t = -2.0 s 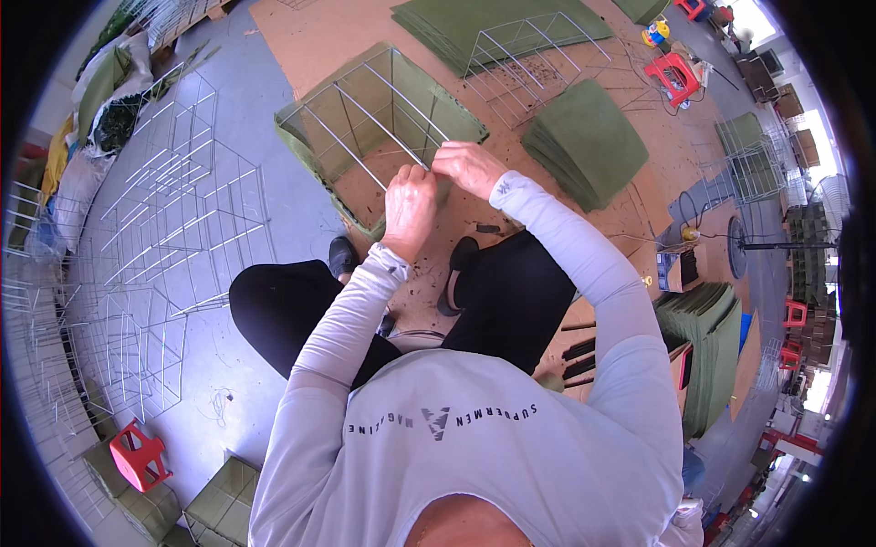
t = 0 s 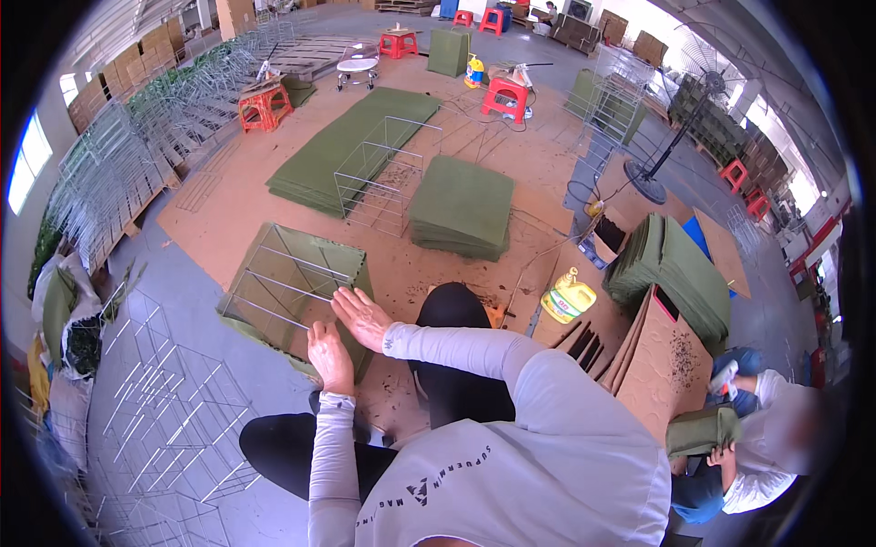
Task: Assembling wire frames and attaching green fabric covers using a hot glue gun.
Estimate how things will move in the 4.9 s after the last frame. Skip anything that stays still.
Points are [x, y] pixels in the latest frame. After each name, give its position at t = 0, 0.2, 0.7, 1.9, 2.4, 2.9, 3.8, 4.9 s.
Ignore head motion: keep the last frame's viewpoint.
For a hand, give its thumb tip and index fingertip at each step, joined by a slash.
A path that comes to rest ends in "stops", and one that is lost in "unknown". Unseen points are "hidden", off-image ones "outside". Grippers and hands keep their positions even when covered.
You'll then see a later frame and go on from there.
left hand: [334, 336]/[334, 331] [337, 333]/[335, 329] [330, 348]/[330, 348] [324, 370]/[324, 369] [326, 373]/[319, 363] [333, 361]/[331, 362] [313, 336]/[307, 315] [343, 340]/[331, 337]
right hand: [349, 325]/[337, 301] [347, 329]/[335, 306] [340, 348]/[329, 329] [338, 368]/[331, 360] [341, 328]/[333, 326] [345, 335]/[346, 331] [336, 337]/[323, 326] [341, 255]/[347, 258]

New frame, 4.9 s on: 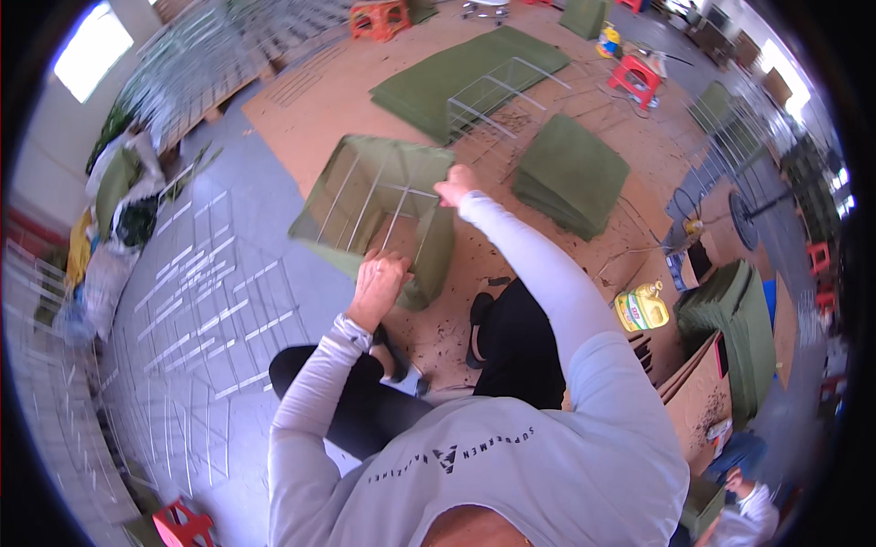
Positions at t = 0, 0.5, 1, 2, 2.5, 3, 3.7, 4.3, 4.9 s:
green fabric-covered wire frame box: [379, 216] [395, 208] [428, 196] [388, 214] stops
orange hot glue gun: [566, 286] [566, 286] [574, 297] [626, 181] [430, 194] [397, 217] [376, 225] [388, 222] [379, 215]
left hand: [415, 279]/[403, 272] [440, 244]/[433, 243] [460, 248]/[451, 246] [364, 271]/[365, 256] [329, 270]/[329, 268] [325, 276]/[327, 271] [327, 260]/[319, 267] [323, 264]/[326, 265] [325, 267]/[326, 264]
right hand: [435, 186]/[440, 191] [521, 228]/[522, 232] [575, 302]/[581, 297] [597, 194]/[584, 176] [422, 219]/[414, 212] [396, 231]/[401, 235] [379, 239]/[383, 246] [375, 241]/[381, 249] [371, 232]/[379, 240]

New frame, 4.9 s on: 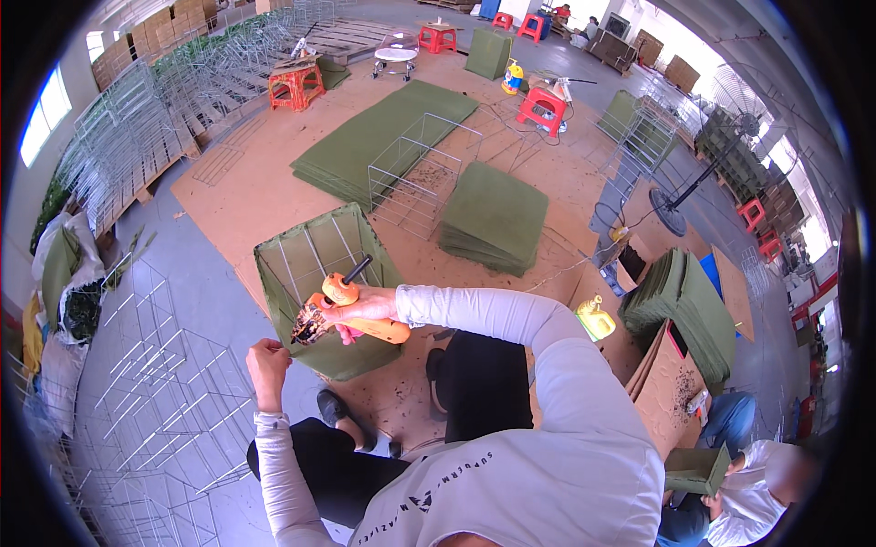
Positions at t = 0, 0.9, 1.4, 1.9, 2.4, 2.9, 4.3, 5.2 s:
left hand: [281, 351]/[280, 347] [284, 351]/[285, 349] [295, 346]/[296, 347] [292, 348]/[295, 350] [289, 351]/[295, 356] [288, 352]/[294, 359] stops
right hand: [323, 314]/[330, 320] [323, 301]/[328, 310] [335, 290]/[344, 311] [329, 301]/[339, 314] [325, 300]/[335, 312] [324, 301]/[333, 313] [335, 320]/[344, 322] [330, 321]/[342, 324]

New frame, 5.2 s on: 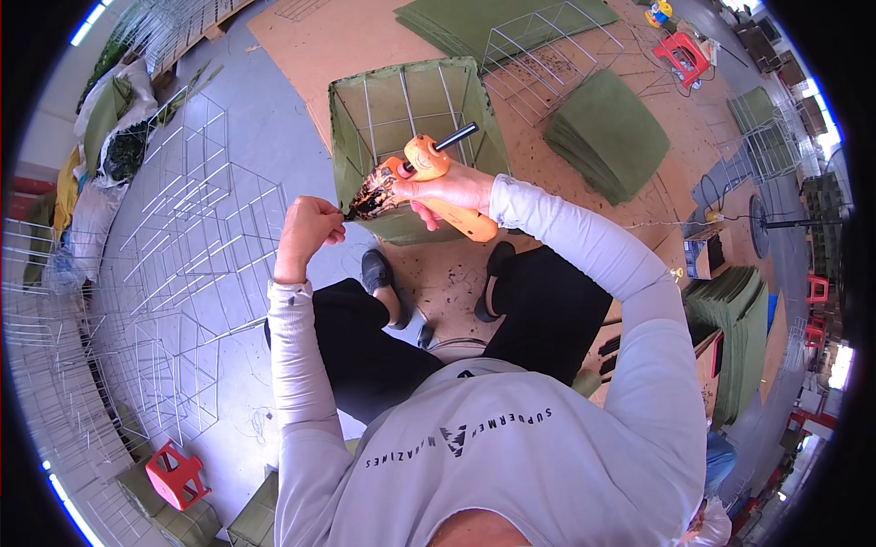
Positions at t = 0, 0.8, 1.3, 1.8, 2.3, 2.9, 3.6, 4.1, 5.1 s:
green fabric-covered wire frame box: [413, 148] [409, 152] [407, 154] [403, 153] [398, 153] [397, 154] [391, 153] [383, 152] [378, 152]
orange hot glue gun: [413, 182] [441, 182] [454, 180] [457, 179] [462, 175] [478, 173] [490, 170] [488, 169] [500, 167]
left hand: [337, 217]/[340, 223] [336, 216]/[339, 221] [334, 215]/[338, 220] [330, 213]/[333, 212] [356, 220]/[362, 214] [352, 220]/[358, 218] [346, 218]/[351, 216] [364, 219]/[367, 210] [371, 222]/[373, 217]
right hand: [394, 185]/[407, 192] [419, 186]/[426, 182] [433, 181]/[438, 181] [437, 180]/[440, 180] [444, 176]/[451, 173] [458, 176]/[464, 176] [472, 174]/[476, 171] [471, 170]/[477, 173] [484, 170]/[487, 167]

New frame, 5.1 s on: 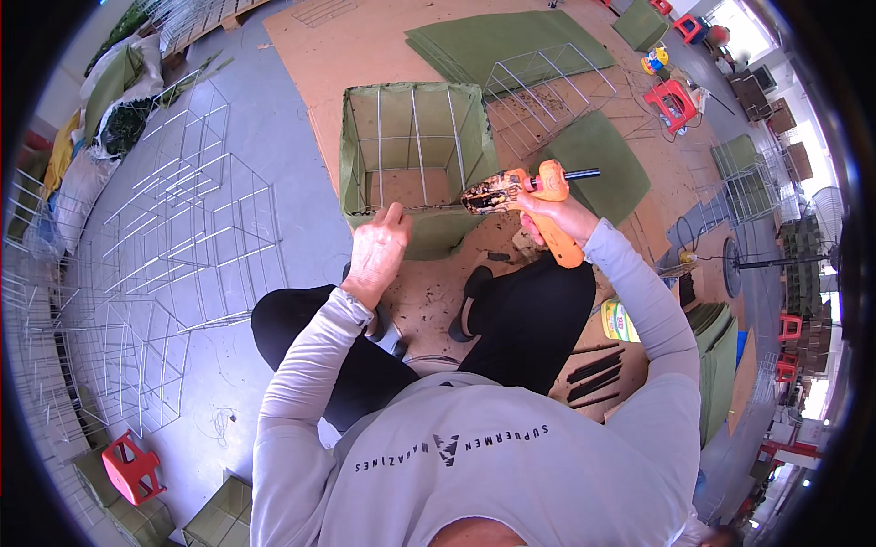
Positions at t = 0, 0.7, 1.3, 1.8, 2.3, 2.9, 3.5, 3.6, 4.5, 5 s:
green fabric-covered wire frame box: [415, 167] [413, 167] [408, 167] [403, 166] [403, 164] [401, 166] stops
orange hot glue gun: [531, 198] [529, 200] [534, 202] [532, 200] [526, 202] [538, 201] [528, 197] [530, 197] [540, 195] [541, 184]
left hand: [397, 235]/[401, 229] [392, 238]/[396, 231] [390, 235]/[392, 230] [404, 231]/[408, 219] [427, 242]/[436, 217] [427, 243]/[436, 218] [425, 241]/[434, 217] [425, 242]/[433, 217] [429, 242]/[431, 220] [434, 245]/[436, 224]
right hand: [519, 199]/[517, 197] [517, 200]/[516, 200] [522, 199]/[522, 199] [520, 195]/[518, 196] [514, 200]/[515, 200] [525, 199]/[528, 202] [514, 196]/[520, 202] [516, 197]/[521, 202] [524, 201]/[534, 207] [524, 197]/[540, 199]

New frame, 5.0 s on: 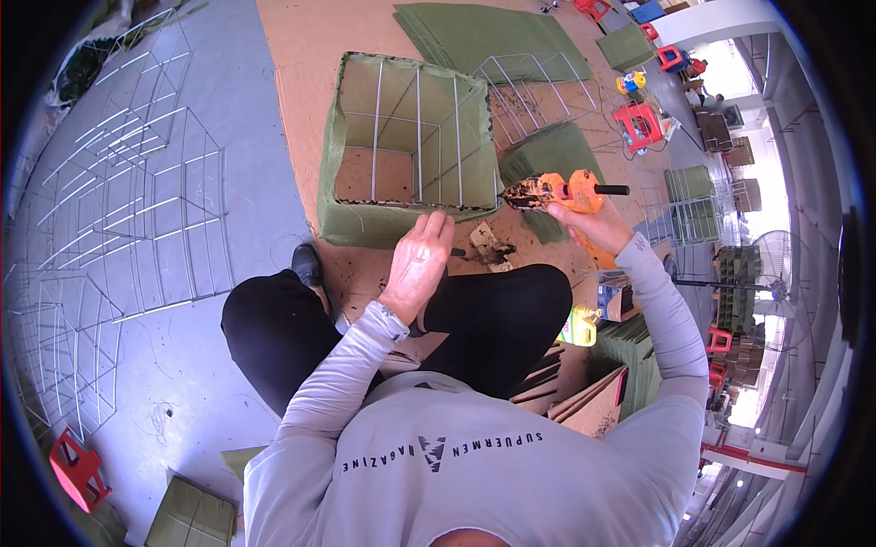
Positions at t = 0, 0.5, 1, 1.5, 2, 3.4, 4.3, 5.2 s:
orange hot glue gun: [565, 200] [567, 198] [565, 193] [565, 191] [564, 177] [561, 161] [563, 162] [568, 185]
right hand: [549, 211]/[556, 213] [552, 208]/[558, 212] [549, 201]/[554, 201] [549, 199]/[555, 199] [544, 184]/[551, 185] [540, 166]/[549, 174] [543, 166]/[552, 172] [551, 188]/[557, 190]

